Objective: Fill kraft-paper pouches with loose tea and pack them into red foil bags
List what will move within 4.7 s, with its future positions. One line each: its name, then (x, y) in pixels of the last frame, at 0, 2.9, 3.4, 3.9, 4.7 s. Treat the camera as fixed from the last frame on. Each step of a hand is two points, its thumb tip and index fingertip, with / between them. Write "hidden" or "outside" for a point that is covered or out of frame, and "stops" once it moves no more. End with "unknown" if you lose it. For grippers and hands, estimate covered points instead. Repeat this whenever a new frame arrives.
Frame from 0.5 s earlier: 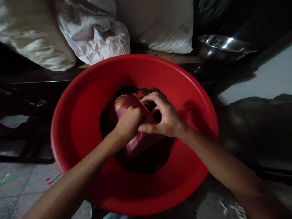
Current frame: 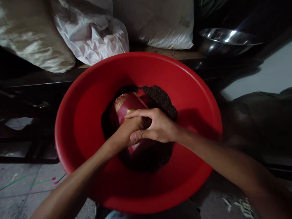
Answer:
red foil pouch with kraft-paper lining: (132, 119) (131, 120) (136, 121) (135, 125) (137, 120)
left hand: (149, 133)/(146, 136) (150, 139)/(150, 147) (136, 127)/(141, 133) (135, 122)/(140, 126) (136, 124)/(144, 111)
right hand: (129, 141)/(124, 119) (134, 129)/(130, 129) (144, 111)/(136, 107) (153, 97)/(153, 93) (154, 130)/(154, 121)

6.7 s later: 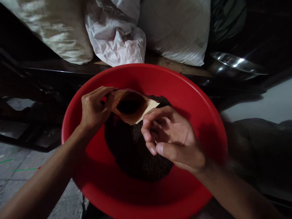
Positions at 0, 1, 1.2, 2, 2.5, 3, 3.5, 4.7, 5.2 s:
red foil pouch with kraft-paper lining: (131, 106) (132, 108) (132, 107) (132, 107) (131, 108) (134, 105) (129, 107) (129, 100) (132, 100)
left hand: (113, 93)/(119, 91) (115, 95)/(121, 93) (114, 95)/(120, 93) (113, 95)/(120, 93) (112, 96)/(119, 93) (116, 97)/(120, 94) (110, 94)/(113, 88) (125, 109)/(123, 85) (122, 104)/(120, 83)
right hand: (155, 150)/(151, 120) (149, 159)/(143, 151) (150, 162)/(141, 159) (146, 167)/(138, 158) (147, 145)/(135, 139) (156, 118)/(148, 118) (141, 127)/(143, 120) (137, 98)/(137, 101) (275, 113)/(251, 117)

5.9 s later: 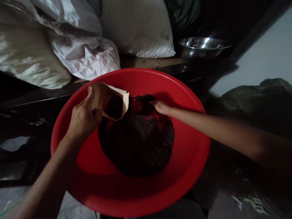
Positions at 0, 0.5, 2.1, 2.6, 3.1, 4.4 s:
red foil pouch with kraft-paper lining: (109, 102) (99, 106) (111, 113) (113, 113) (113, 114) (114, 115)
loose dark tea leaves: (137, 140) (137, 140) (118, 102) (139, 147) hidden (134, 147)
left hand: (98, 109)/(91, 87) (86, 111)/(81, 92) (99, 118)/(92, 94) (99, 117)/(97, 94) (103, 115)/(97, 94) (102, 121)/(94, 95)
right hand: (152, 102)/(153, 101) (138, 105)/(138, 101) (113, 99)/(104, 98) (151, 129)/(161, 131) unknown

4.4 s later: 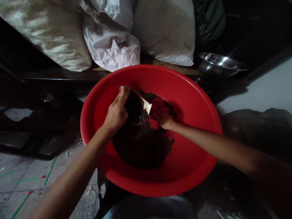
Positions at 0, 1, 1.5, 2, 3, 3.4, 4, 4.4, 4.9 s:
red foil pouch with kraft-paper lining: (136, 106) (138, 109) (133, 90) (127, 87) (126, 86) (124, 85) (123, 89) (123, 87) (123, 86)
loose dark tea leaves: (141, 141) (136, 148) (140, 144) (140, 144) (140, 144) (127, 138) (121, 53) (137, 145) (137, 145)
left hand: (123, 109)/(125, 85) (125, 110)/(129, 88) (127, 86)/(127, 67) (107, 75)/(107, 69) (114, 78)/(119, 80) (111, 82)/(116, 79) (118, 86)/(118, 73) (117, 85)/(116, 71) (117, 89)/(118, 75)
right hand: (154, 115)/(151, 114) (133, 158)/(125, 145) (140, 75)/(136, 75) (165, 107)/(166, 103) (117, 134)/(115, 126) (124, 146)/(121, 137) (118, 54)/(119, 50) (120, 59)/(116, 66) (145, 70)/(141, 70)

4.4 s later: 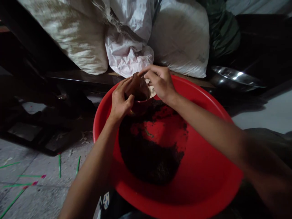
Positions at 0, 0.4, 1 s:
right hand: (145, 69)/(138, 74) (166, 80)/(161, 80) (160, 120)/(162, 112)

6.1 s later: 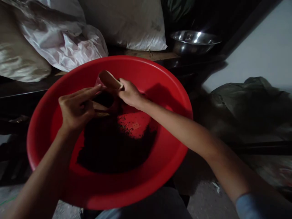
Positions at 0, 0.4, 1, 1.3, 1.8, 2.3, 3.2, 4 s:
red foil pouch with kraft-paper lining: (106, 94) (120, 84) (120, 85) (121, 86) (119, 86) (119, 88) (125, 92) (123, 88)
loose dark tea leaves: (114, 143) (114, 143) (114, 143) (114, 143) (113, 144) (74, 92) (118, 150) (118, 150)
left hand: (93, 100)/(100, 84) (99, 98)/(90, 87) (102, 152)/(105, 132) (109, 162)/(117, 139) (110, 148)/(117, 135) (85, 104)/(90, 88) unknown
right hand: (111, 85)/(116, 87) (139, 70)/(141, 71) (135, 74)/(137, 74) (132, 72)/(133, 73) (130, 75)/(131, 76) (129, 80)/(131, 82) (139, 66)/(129, 76) (141, 66)/(135, 79)

